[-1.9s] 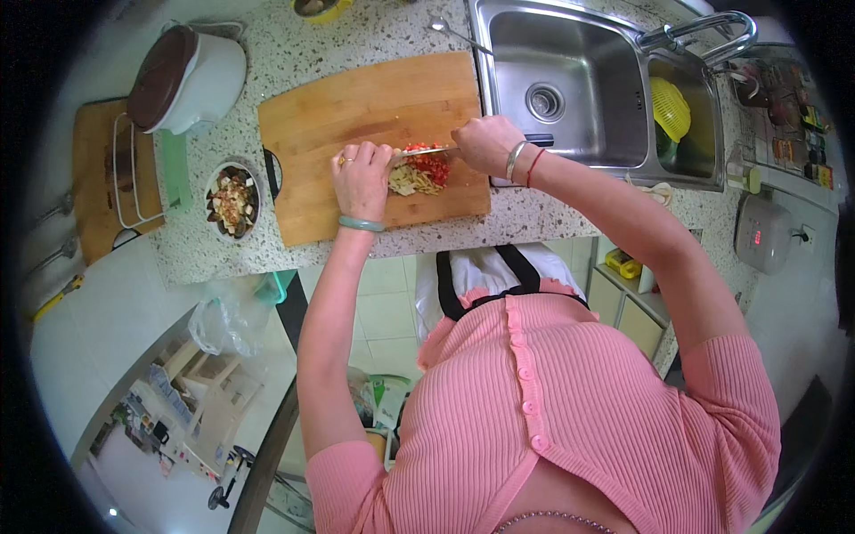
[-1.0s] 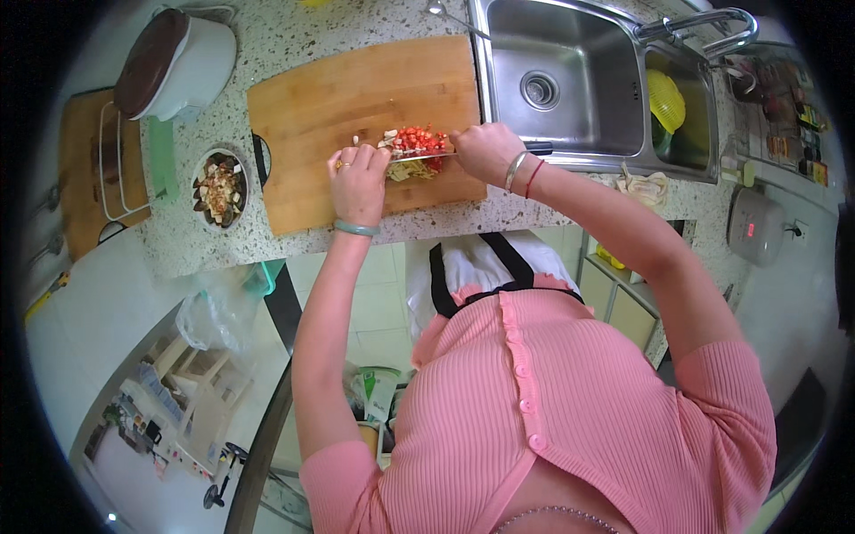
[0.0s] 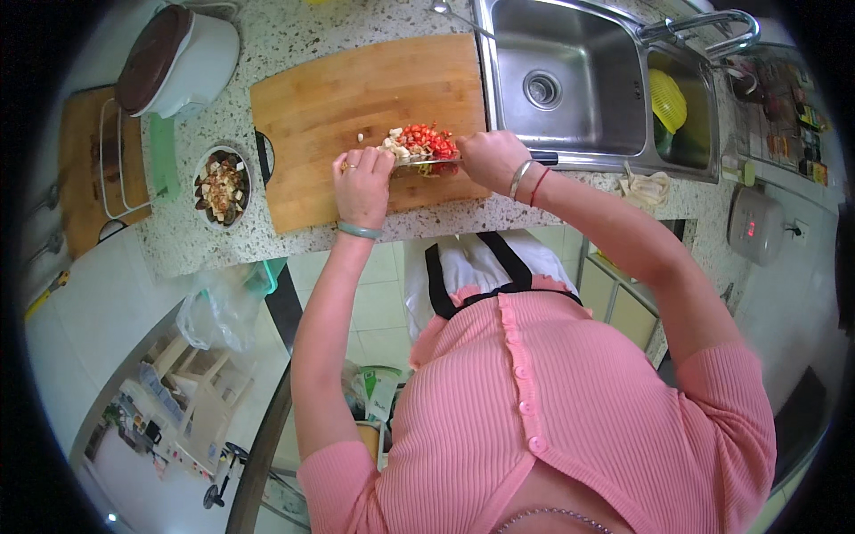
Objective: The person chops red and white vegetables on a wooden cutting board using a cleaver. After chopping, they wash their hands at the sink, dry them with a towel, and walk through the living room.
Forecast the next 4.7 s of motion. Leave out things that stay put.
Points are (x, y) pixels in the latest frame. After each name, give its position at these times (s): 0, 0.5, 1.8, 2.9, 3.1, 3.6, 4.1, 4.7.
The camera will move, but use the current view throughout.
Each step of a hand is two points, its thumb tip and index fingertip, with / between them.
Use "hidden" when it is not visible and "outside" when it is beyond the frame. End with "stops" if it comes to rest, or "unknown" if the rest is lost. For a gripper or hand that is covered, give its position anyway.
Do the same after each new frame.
steel cleaver with black handle: (438, 162) (434, 147) (423, 141) (420, 139) (425, 102) (443, 136) (417, 145) (421, 168)
left hand: (390, 161)/(389, 160) (387, 151)/(384, 147) (375, 149)/(373, 145) (376, 167)/(375, 151) (340, 122)/(316, 95) (401, 176)/(386, 151) (396, 183)/(390, 158) (377, 152)/(378, 146)
right hand: (469, 158)/(473, 160) (464, 145)/(469, 148) (457, 141)/(462, 144) (448, 130)/(452, 126) (465, 107)/(468, 105) (486, 152)/(489, 153) (452, 189)/(454, 186) (457, 178)/(459, 180)

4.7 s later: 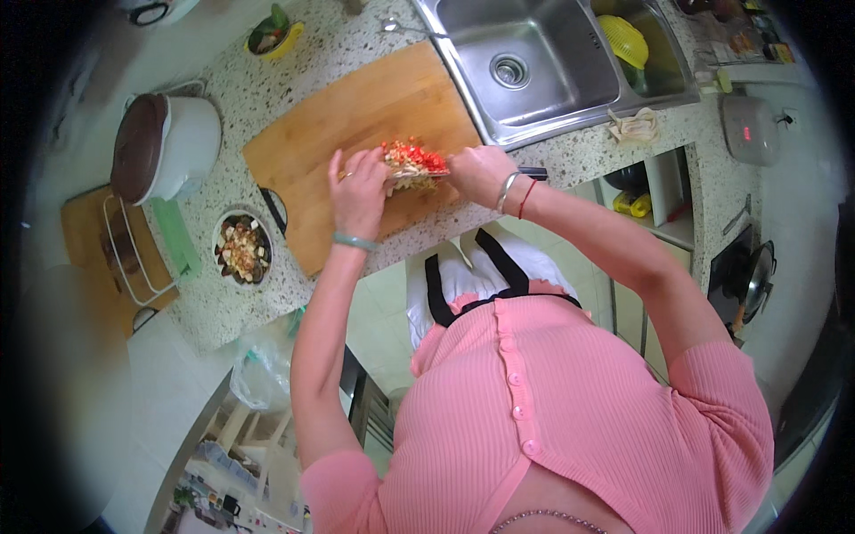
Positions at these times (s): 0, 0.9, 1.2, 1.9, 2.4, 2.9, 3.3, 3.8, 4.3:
steel cleaver with black handle: (425, 175) (432, 177) (425, 156) (429, 166) (445, 176) (431, 165) (434, 165) (429, 159) (423, 147)
left hand: (380, 173)/(380, 167) (394, 179)/(393, 172) (379, 162)/(379, 155) (387, 173)/(389, 165) (406, 191)/(405, 187) (390, 183)/(388, 180) (394, 175)/(390, 172) (389, 171)/(385, 165) (380, 160)/(381, 155)
right hand: (461, 175)/(464, 176) (462, 173)/(466, 170) (456, 152)/(462, 153) (456, 165)/(462, 161) (473, 175)/(481, 165) (461, 151)/(467, 150) (458, 153)/(464, 154) (456, 150)/(464, 152) (452, 137)/(457, 138)

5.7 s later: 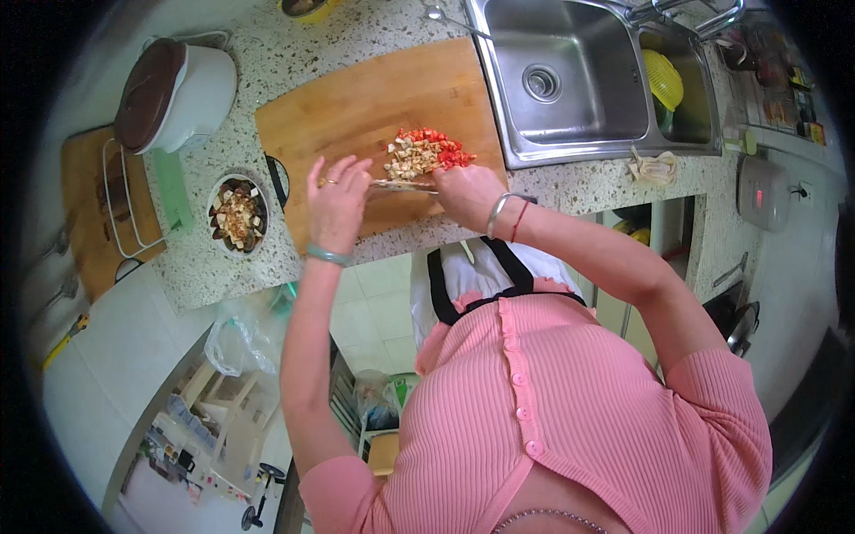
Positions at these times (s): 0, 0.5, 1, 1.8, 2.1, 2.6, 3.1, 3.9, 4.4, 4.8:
steel cleaver with black handle: (412, 187) (417, 165) (432, 151) (423, 132) (432, 131) (438, 149) (454, 180) (478, 161) (438, 142) (486, 141)
left hand: (368, 185)/(368, 178) (375, 158)/(377, 145) (390, 153)/(388, 147) (380, 148)/(376, 139) (392, 143)/(387, 136) (397, 156)/(394, 146) (478, 224)/(447, 167) (406, 176)/(388, 140) (398, 170)/(392, 148) (405, 167)/(403, 152)
right hand: (445, 194)/(449, 191) (445, 180)/(455, 181) (461, 141)/(470, 142) (458, 127)/(467, 127) (465, 124)/(471, 122) (469, 150)/(475, 140) (490, 181)/(489, 171) (541, 164)/(539, 149) (493, 170)/(489, 159) (513, 194)/(516, 182)

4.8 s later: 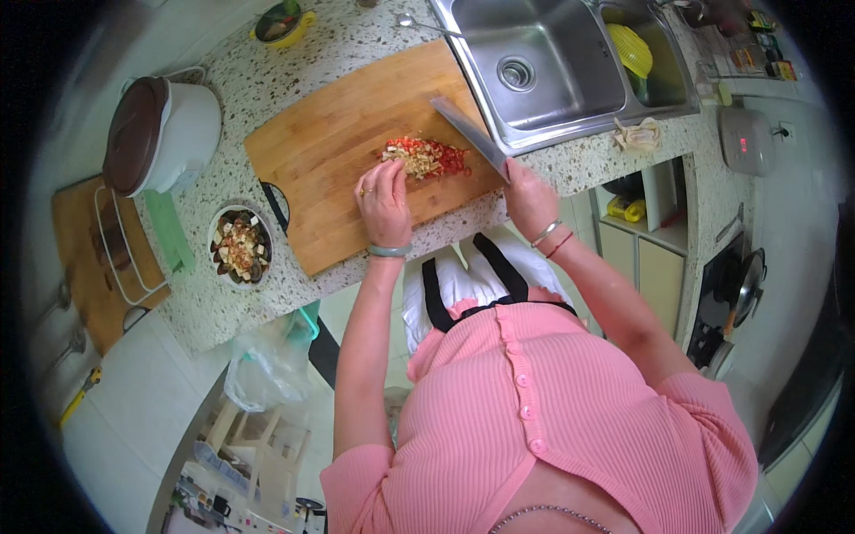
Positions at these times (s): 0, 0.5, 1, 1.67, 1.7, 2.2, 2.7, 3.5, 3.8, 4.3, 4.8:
steel cleaver with black handle: (474, 136) (465, 148) (435, 165) (424, 185) (427, 186) (446, 142) (436, 147) (428, 192) (427, 158) (435, 159) (429, 155)
left hand: (402, 172)/(397, 158) (390, 184)/(389, 178) (372, 183)/(370, 173) (354, 190)/(343, 178) (354, 189)/(342, 177) (381, 179)/(361, 167) (284, 274)/(282, 255) (258, 306)/(238, 301) (374, 191)/(357, 165) (391, 171)/(391, 166) (385, 169)/(384, 162)
right hand: (509, 183)/(510, 171) (485, 206)/(487, 194) (464, 201)/(459, 187) (462, 201)/(472, 200) (464, 201)/(475, 203) (481, 176)/(498, 189) (475, 178)/(491, 192) (471, 198)/(475, 190) (470, 158)/(474, 155) (470, 150)/(476, 150) (461, 147)/(470, 146)

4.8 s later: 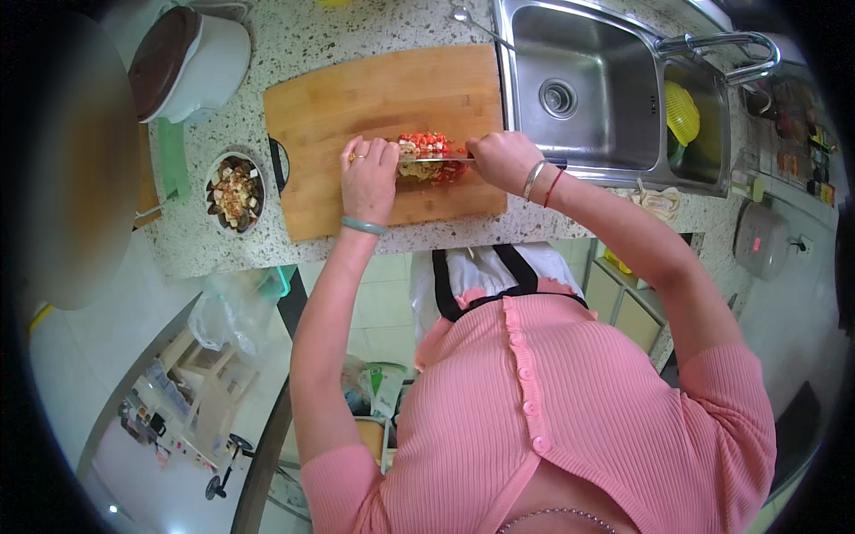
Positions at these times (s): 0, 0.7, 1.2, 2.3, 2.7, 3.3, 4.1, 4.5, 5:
steel cleaver with black handle: (440, 160) (436, 152) (437, 164) (427, 143) (376, 152) (322, 173) (445, 132) (431, 151) (432, 163)
left hand: (393, 161)/(394, 155) (394, 154)/(390, 149) (390, 160)/(388, 143) (366, 193)/(365, 180) (320, 225)/(326, 209) (290, 262)/(291, 248) (399, 166)/(388, 138) (387, 153)/(395, 137) (390, 161)/(398, 150)
right hand: (475, 161)/(484, 163) (465, 156)/(481, 157) (465, 168)/(481, 168) (459, 160)/(483, 162) (413, 184)/(434, 187) (360, 204)/(385, 206) (481, 150)/(493, 150) (472, 161)/(481, 164) (472, 167)/(484, 172)

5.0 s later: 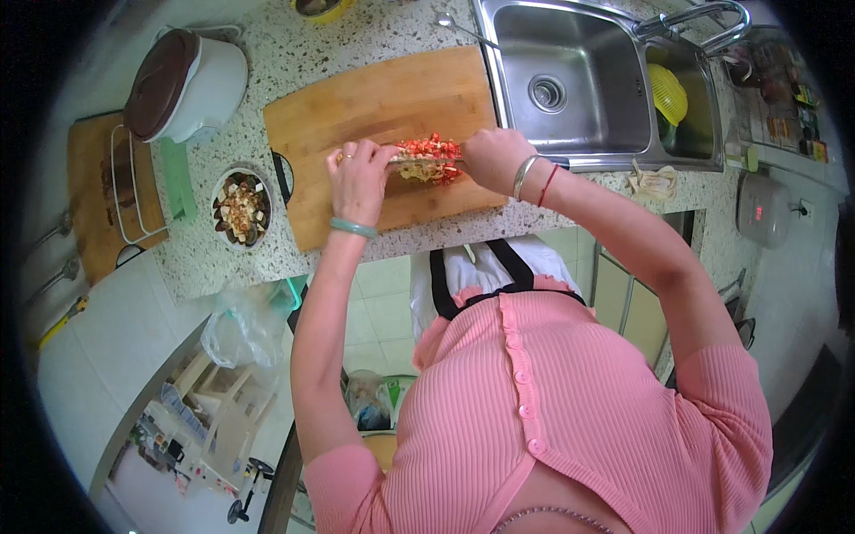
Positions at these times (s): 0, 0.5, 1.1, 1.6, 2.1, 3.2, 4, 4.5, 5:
steel cleaver with black handle: (432, 160) (435, 143) (433, 147) (433, 136) (438, 144) (429, 171) (442, 180) (441, 171) (428, 187)
left hand: (390, 161)/(398, 150) (391, 152)/(399, 135) (391, 151)/(399, 140) (390, 149)/(401, 136) (398, 146)/(403, 137) (386, 176)/(395, 164) (398, 179)/(407, 165) (397, 171)/(403, 157) (386, 187)/(393, 176)
right hand: (471, 160)/(483, 164) (465, 151)/(486, 150) (470, 148)/(482, 150) (461, 146)/(484, 141) (476, 145)/(485, 144) (472, 175)/(477, 175) (476, 174)/(480, 174) (474, 163)/(479, 165) (466, 188)/(470, 188)

